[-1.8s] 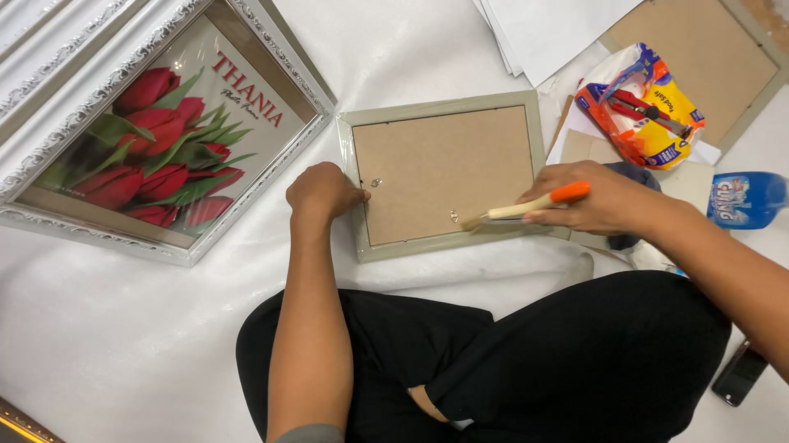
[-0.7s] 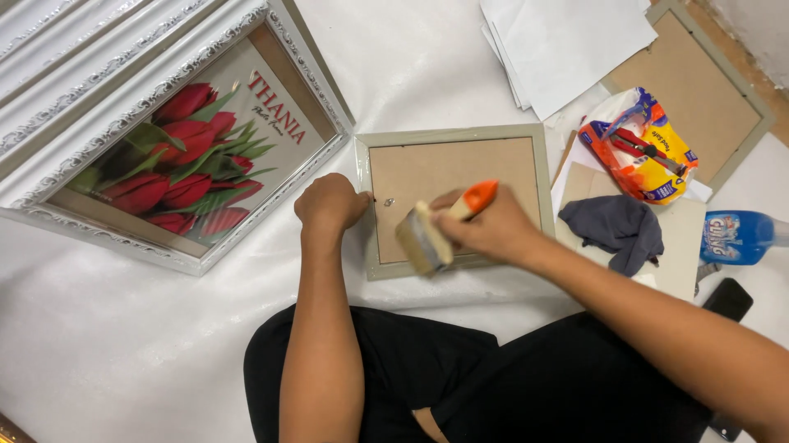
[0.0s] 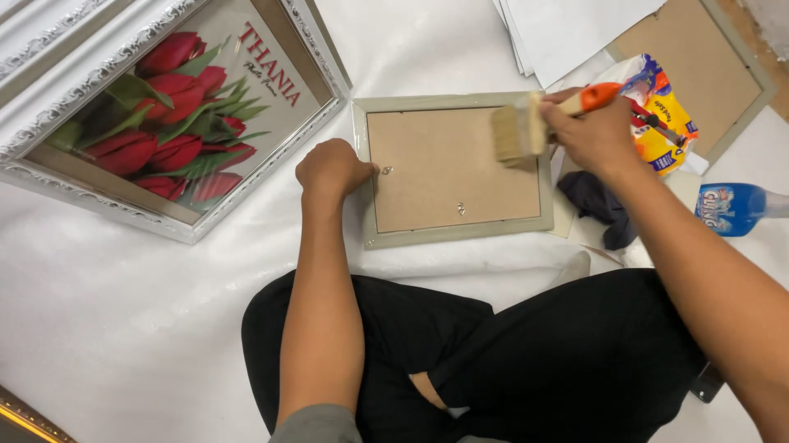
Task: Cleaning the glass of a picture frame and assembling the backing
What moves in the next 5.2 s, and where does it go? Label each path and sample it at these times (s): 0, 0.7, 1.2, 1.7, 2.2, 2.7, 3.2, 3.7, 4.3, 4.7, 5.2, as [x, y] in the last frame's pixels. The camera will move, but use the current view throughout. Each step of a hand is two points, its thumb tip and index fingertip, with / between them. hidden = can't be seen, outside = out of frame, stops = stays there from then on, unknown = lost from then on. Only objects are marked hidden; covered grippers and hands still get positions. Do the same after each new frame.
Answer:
wooden paintbrush with orange tip: [545, 121] [487, 191] [449, 194] [529, 134] [533, 116] [459, 155] [466, 124] [482, 90] [534, 68] [572, 99] [493, 107]
left hand: [372, 169]/[347, 169] [377, 175]/[347, 179] [378, 173]/[350, 183] [377, 170]/[350, 179] [376, 172]/[348, 180] [378, 171]/[349, 181] [434, 261]/[407, 264] [415, 353]/[413, 330] [449, 377]/[442, 375] [450, 350]/[436, 363] [418, 407]/[409, 433]
right hand: [541, 113]/[542, 103] [499, 184]/[495, 170] [472, 189]/[461, 169] [555, 129]/[549, 112] [561, 116]/[549, 107] [501, 146]/[487, 137] [513, 128]/[504, 129] [537, 122]/[532, 127] [657, 192]/[629, 180] outside/[773, 323] outside

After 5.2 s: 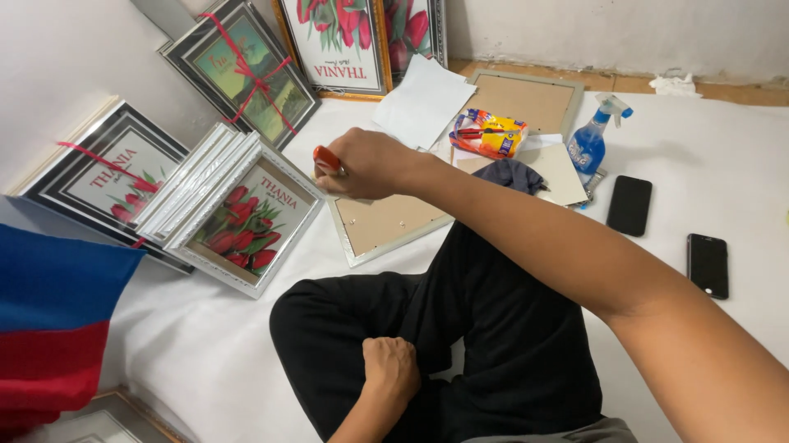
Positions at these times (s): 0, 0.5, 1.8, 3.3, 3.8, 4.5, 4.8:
wooden paintbrush with orange tip: [329, 170] [365, 189] [386, 247] [350, 164] stops
left hand: [397, 356]/[393, 373] [412, 348]/[390, 352] [329, 194]/[324, 195] [342, 159]/[325, 164] [342, 234]/[337, 242] [337, 234]/[336, 239] [335, 234]/[336, 238]
right hand: [325, 186]/[335, 186] [341, 194]/[352, 194] [362, 206]/[361, 207] [374, 186]/[375, 188] [374, 192]/[376, 193] [375, 208]/[377, 206] [379, 218]/[382, 214]

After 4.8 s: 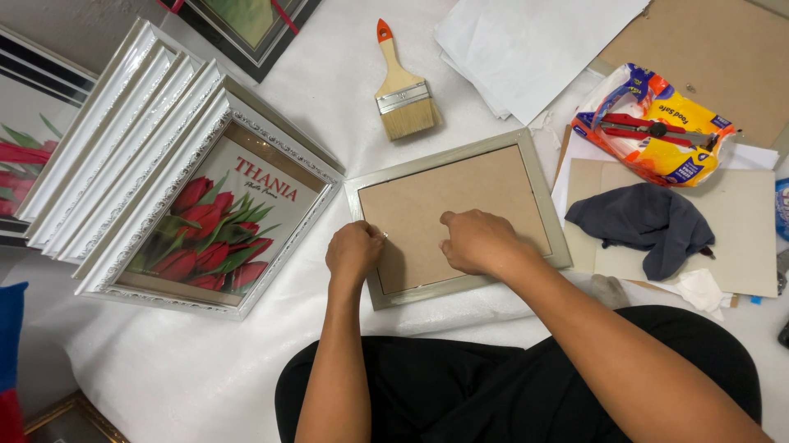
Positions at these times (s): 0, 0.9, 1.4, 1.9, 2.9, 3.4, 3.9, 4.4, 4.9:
left hand: [373, 240]/[373, 239] [363, 236]/[360, 238] [368, 238]/[349, 241] [368, 238]/[351, 240] [370, 242]/[363, 244] [373, 242]/[368, 240] [366, 242]/[371, 241] [372, 227]/[365, 245] [369, 202]/[365, 212]
right hand: [450, 243]/[452, 220] [460, 243]/[458, 222] [462, 241]/[456, 221] [465, 224]/[466, 202] [524, 196]/[558, 201] [521, 197]/[555, 196] [536, 188]/[552, 197] [539, 186]/[551, 199] [541, 188]/[554, 206]

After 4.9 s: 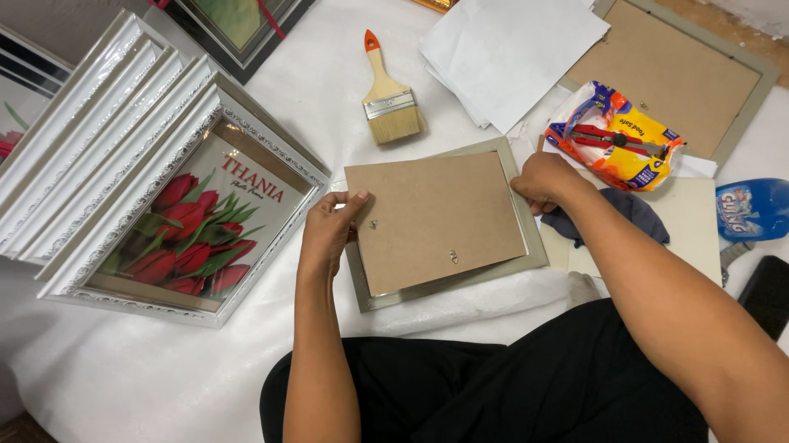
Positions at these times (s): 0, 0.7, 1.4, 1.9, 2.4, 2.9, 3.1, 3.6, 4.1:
brown backing board: [435, 220] [414, 176] [386, 64] stops
clear plastic film: hidden [417, 226] [417, 226] [417, 226] [417, 226] [417, 226] [430, 212] [415, 210] [447, 302]
left hand: [366, 192]/[359, 203] [309, 175]/[322, 182] [339, 174]/[340, 175] [339, 194]/[335, 197] [354, 215]/[344, 221] [352, 203]/[341, 206] [351, 202]/[338, 203] [347, 197]/[331, 195] [350, 200]/[329, 202]
right hand: [519, 184]/[531, 201] [517, 155]/[506, 158] [462, 83]/[459, 79] [467, 98]/[490, 90] [519, 170]/[534, 154] [500, 169]/[509, 141] [487, 178]/[496, 149] [484, 221]/[482, 223] [517, 336]/[518, 328]

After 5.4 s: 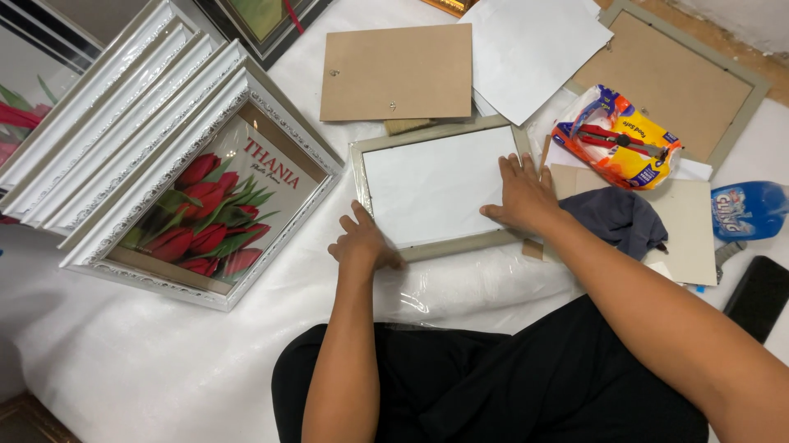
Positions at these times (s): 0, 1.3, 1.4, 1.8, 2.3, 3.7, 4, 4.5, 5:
wooden paintbrush with orange tip: [407, 126] hidden hidden hidden hidden [395, 133] [382, 140] [414, 102] [417, 133]
grey-green picture frame: [444, 191] [458, 201] stops
white paper sheet: [441, 187] [430, 163] [417, 161] [420, 164] [462, 87] [536, 55] stops
left hand: [401, 266]/[354, 205] [367, 193]/[368, 188] [361, 191]/[361, 185] [357, 195]/[353, 181] [414, 153]/[407, 142] [387, 125]/[380, 133] [369, 137]/[357, 142] [394, 94]/[383, 100] [399, 163]/[393, 170]
right hand: [487, 208]/[504, 161] [482, 193]/[488, 142] [448, 242]/[437, 201] [442, 231]/[444, 240] [469, 280]/[463, 282] [463, 284]/[458, 288] [456, 253]/[450, 236] [452, 251]/[446, 238] [470, 211]/[461, 195]

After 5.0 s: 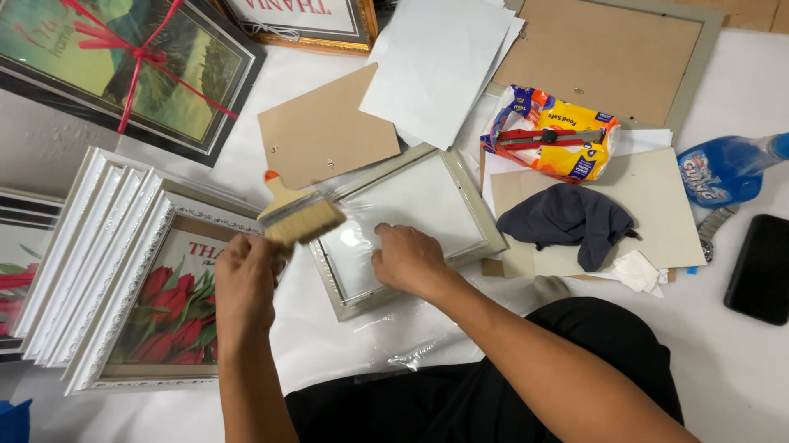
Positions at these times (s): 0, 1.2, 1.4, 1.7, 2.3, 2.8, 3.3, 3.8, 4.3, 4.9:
wooden paintbrush with orange tip: [293, 207] [392, 226] [412, 190] [371, 242] [418, 207] [372, 235] [363, 258] [337, 244] [418, 183] [437, 161]
left hand: [279, 241]/[279, 246] [342, 278]/[327, 287] [343, 279]/[327, 287] [340, 279]/[327, 284] [339, 285]/[326, 279] [341, 278]/[325, 280] [335, 278]/[320, 274] [339, 283]/[325, 272] stops
right hand: [381, 253]/[382, 235] [392, 220]/[405, 222] [416, 200]/[412, 194] [381, 246]/[374, 236] [425, 204]/[426, 203] [384, 232]/[380, 221] [370, 255]/[368, 247] [343, 238]/[342, 228] [430, 177]/[426, 172] [447, 150]/[461, 152]

